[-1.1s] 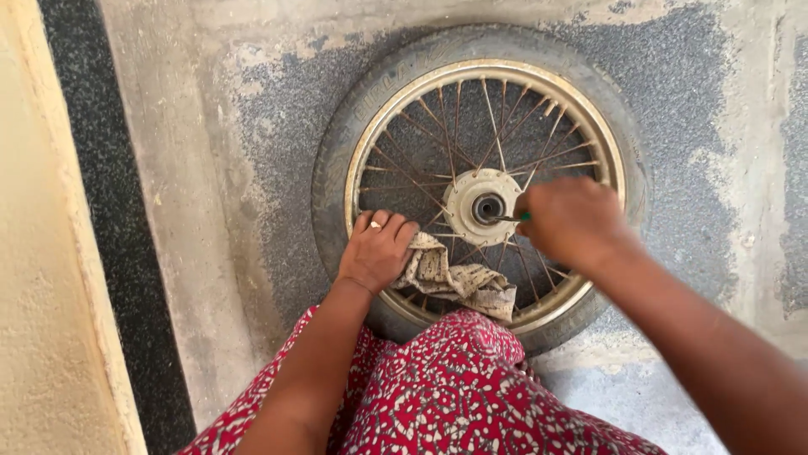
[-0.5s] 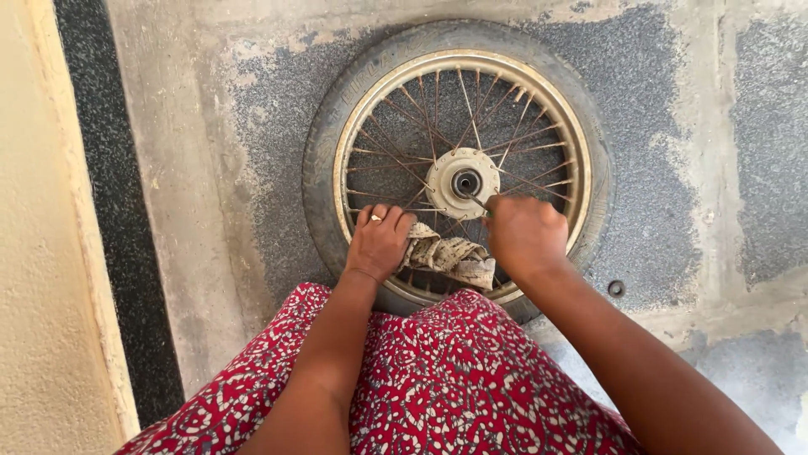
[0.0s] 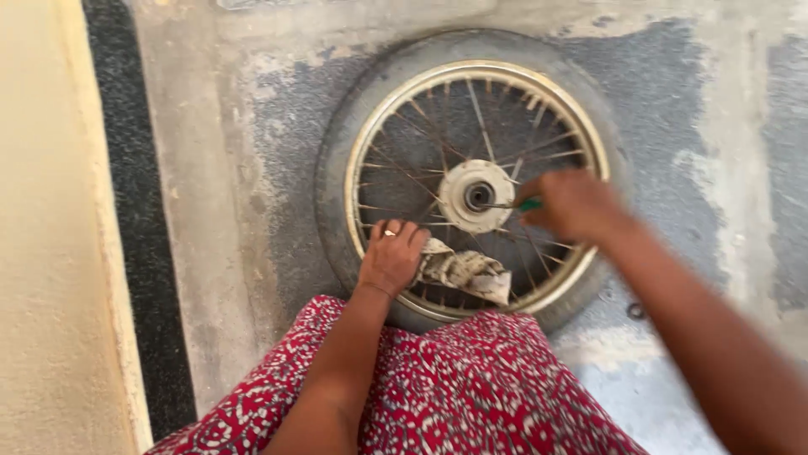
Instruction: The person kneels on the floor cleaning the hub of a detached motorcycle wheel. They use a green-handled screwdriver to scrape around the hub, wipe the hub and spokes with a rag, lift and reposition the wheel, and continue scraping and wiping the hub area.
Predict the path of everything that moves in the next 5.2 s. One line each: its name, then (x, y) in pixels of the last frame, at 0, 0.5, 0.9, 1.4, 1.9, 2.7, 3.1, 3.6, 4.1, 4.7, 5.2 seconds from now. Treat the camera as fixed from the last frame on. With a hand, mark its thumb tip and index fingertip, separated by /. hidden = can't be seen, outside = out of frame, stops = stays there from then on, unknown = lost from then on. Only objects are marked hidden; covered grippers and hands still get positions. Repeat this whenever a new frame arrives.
green-handled screwdriver: (519, 206) (515, 195) (496, 205) (502, 207) (486, 226) (465, 225) (472, 233) (504, 221) (562, 219) (551, 202) (617, 202)
black rubber seal ring: (478, 196) (478, 196) (478, 196) (478, 196) (478, 196) (478, 196) (473, 184) (497, 174) (498, 175) (525, 155) (607, 153)
left hand: (417, 245)/(424, 234) (421, 245)/(428, 234) (419, 243)/(428, 232) (411, 246)/(426, 231) (413, 248)/(422, 236) (412, 254)/(419, 238) (410, 253)/(419, 239) (408, 256)/(418, 240) (405, 261)/(417, 241) stops
right hand: (519, 221)/(518, 208) (515, 209)/(516, 200) (505, 221)/(515, 212) (498, 226)/(510, 217) (479, 229)/(490, 215) (454, 229)/(470, 221) (464, 238)/(481, 227) (498, 228)/(513, 212) (568, 237)/(570, 211) (557, 223)/(553, 200) (616, 225)/(618, 206)

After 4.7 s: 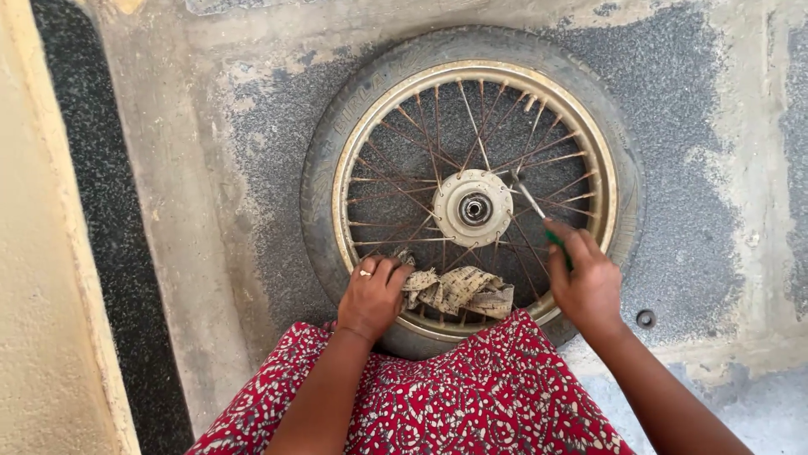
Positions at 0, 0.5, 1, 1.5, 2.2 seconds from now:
green-handled screwdriver: (547, 225) (618, 221) (656, 279) (582, 258) (502, 231)
black rubber seal ring: (518, 177) (606, 171) (643, 242) (640, 246) (631, 253)
right hand: (554, 247)/(549, 223) (618, 245)/(619, 225) (661, 291)/(666, 277) (600, 281)/(606, 257) (524, 243)/(524, 238)

